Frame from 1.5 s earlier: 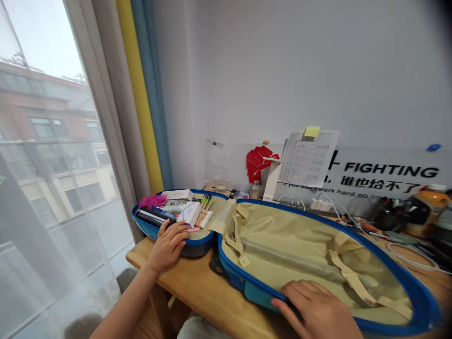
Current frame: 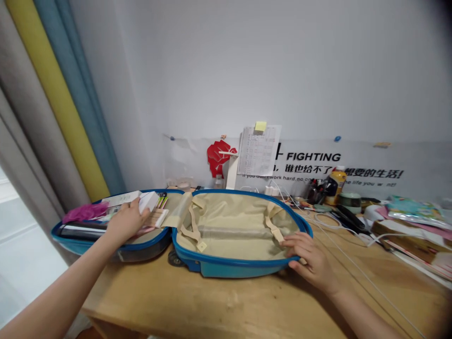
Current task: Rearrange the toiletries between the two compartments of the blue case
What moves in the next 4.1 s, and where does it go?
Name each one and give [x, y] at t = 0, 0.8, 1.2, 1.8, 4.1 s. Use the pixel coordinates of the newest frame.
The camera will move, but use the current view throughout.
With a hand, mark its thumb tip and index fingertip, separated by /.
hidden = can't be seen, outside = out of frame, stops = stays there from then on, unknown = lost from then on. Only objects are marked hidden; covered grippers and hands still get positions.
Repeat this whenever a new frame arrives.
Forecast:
small white box with blue curve: [148, 202] [262, 259] [274, 261] [275, 261] [269, 260]
long white box with green text: [120, 200] [120, 200] [120, 200] [120, 200] [202, 190]
left hand: [149, 210]/[143, 199] [252, 272]/[253, 247] [265, 279]/[265, 252] [266, 269]/[264, 249] [196, 191]/[204, 170]
right hand: [288, 262]/[285, 255] [310, 262]/[289, 242] [307, 260]/[287, 245] [302, 276]/[288, 255] [304, 280]/[290, 261]

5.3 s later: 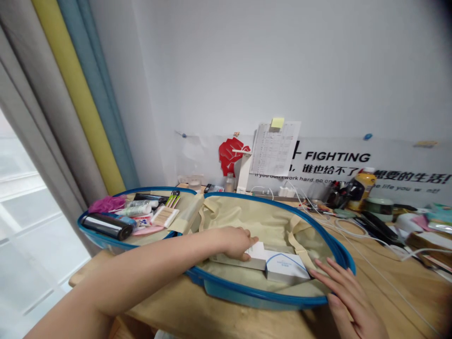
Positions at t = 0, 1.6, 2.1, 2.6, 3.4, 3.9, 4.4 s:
glossy black bottle: [107, 226] [112, 228] [112, 227] [166, 201] [244, 268] [246, 275] [238, 272]
left hand: [250, 260]/[258, 239] [98, 228]/[123, 221] [104, 228]/[119, 222] [164, 213]/[171, 193] [237, 280]/[244, 254] [238, 286]/[244, 260] [214, 212]/[219, 209]

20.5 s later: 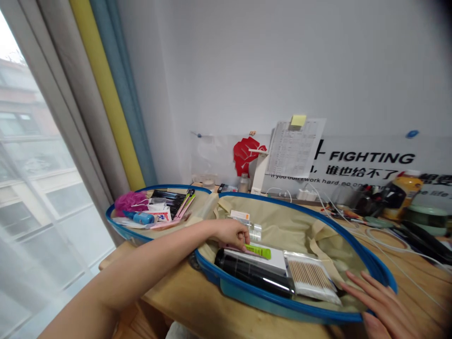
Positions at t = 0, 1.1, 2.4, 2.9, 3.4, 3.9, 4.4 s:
pink and green packaged razor: [184, 204] [184, 204] [183, 202] [186, 188] [249, 240] [249, 248] [249, 251]
left hand: [246, 255]/[247, 246] [247, 253]/[250, 249] [184, 209]/[177, 211] [188, 190]/[186, 189] [242, 241]/[244, 238] [244, 245]/[247, 243] [243, 248]/[247, 247]

